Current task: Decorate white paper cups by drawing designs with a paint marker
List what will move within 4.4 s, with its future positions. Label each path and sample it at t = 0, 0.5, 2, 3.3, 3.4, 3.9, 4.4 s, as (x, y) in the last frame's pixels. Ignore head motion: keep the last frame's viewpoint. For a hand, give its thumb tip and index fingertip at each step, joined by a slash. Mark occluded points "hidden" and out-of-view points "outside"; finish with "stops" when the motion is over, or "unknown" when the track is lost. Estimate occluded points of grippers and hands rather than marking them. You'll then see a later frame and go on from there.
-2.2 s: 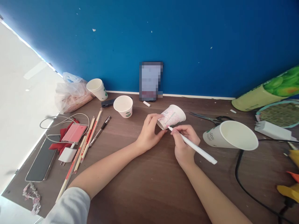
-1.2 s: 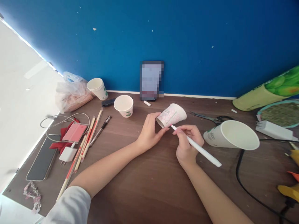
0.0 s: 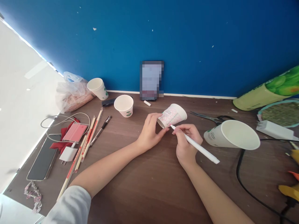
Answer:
left hand: (168, 127)/(164, 115) (165, 128)/(161, 115) (164, 127)/(162, 115) (165, 128)/(164, 112) (165, 128)/(164, 112) (165, 128)/(164, 112) (160, 128)/(164, 113)

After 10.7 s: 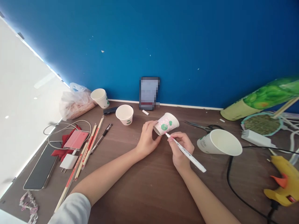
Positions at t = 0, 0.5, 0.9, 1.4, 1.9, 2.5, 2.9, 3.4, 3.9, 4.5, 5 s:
white paper cup with pink drawings: (166, 124) (160, 116) (157, 117) (165, 124) (164, 126) (161, 126) (150, 120) (154, 117) (136, 103) (127, 115) (125, 115)
white paint marker: (186, 152) (191, 147) (183, 145) (179, 149) (181, 148) (179, 146) (183, 145) (185, 146) (187, 145) (187, 146) (184, 150)
left hand: (159, 135)/(158, 122) (154, 124)/(150, 118) (144, 119)/(150, 119) (157, 129)/(160, 135) (160, 138)/(161, 134) (163, 138)/(157, 122) (152, 132)/(141, 117) (152, 126)/(153, 119) (137, 117)/(140, 115) (121, 114)/(125, 110) (177, 131)/(186, 121)
right hand: (170, 137)/(171, 138) (184, 133)/(176, 134) (182, 133)/(177, 126) (164, 141)/(171, 126) (166, 141)/(171, 131) (166, 138)/(170, 129) (171, 136)/(174, 130) (175, 135)/(176, 133) (178, 136)/(179, 134) (178, 136)/(179, 134) (177, 138)/(177, 134)

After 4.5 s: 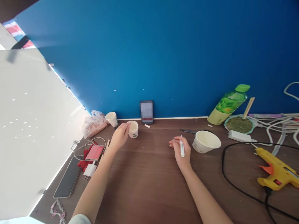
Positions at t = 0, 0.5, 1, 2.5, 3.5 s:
white paint marker: (182, 147) (180, 151) (171, 159) (175, 146) (174, 148)
white paper cup with green logo: (206, 142) (206, 142) (213, 129) (161, 136) (161, 136)
left hand: (129, 126)/(132, 124) (167, 133)/(172, 126) (191, 125)/(193, 127) (159, 132)/(163, 131) (161, 136)/(164, 132)
right hand: (173, 140)/(174, 139) (173, 142)/(173, 139) (165, 143)/(165, 140) (162, 144)/(168, 137) (162, 144)/(166, 138)

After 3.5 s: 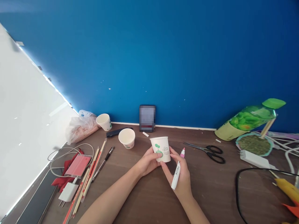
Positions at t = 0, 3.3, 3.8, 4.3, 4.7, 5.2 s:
white paint marker: (178, 170) (185, 167) (190, 172) (192, 169) (194, 168) (199, 171)
white paper cup with green logo: (161, 149) (170, 148) (162, 144) (163, 146) stops
left hand: (163, 154)/(166, 146) (157, 148)/(151, 140) (160, 144)/(162, 142) (164, 147)/(161, 143) (165, 149)/(154, 137) (166, 151)/(149, 135)
right hand: (162, 161)/(168, 155) (168, 159)/(177, 153) (194, 167)/(186, 150) (177, 159)/(179, 160) (182, 157)/(186, 164) (181, 160)/(185, 166)

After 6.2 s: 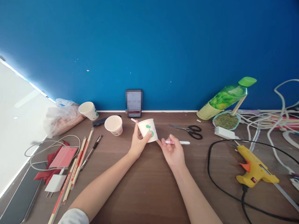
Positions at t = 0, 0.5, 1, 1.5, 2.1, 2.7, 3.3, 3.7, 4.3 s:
left hand: (152, 131)/(139, 120) (153, 133)/(133, 120) (153, 135)/(135, 120) (153, 135)/(136, 120) (154, 135)/(136, 120) (154, 135)/(137, 120) (154, 135)/(137, 121) (153, 135)/(136, 121) (147, 130)/(146, 128)
right hand: (169, 134)/(172, 143) (161, 137)/(164, 143) (160, 139)/(162, 147) (159, 138)/(162, 146) (160, 137)/(162, 144) (161, 137)/(163, 142) (162, 136)/(164, 143) (162, 136)/(164, 144) (161, 138)/(162, 146)

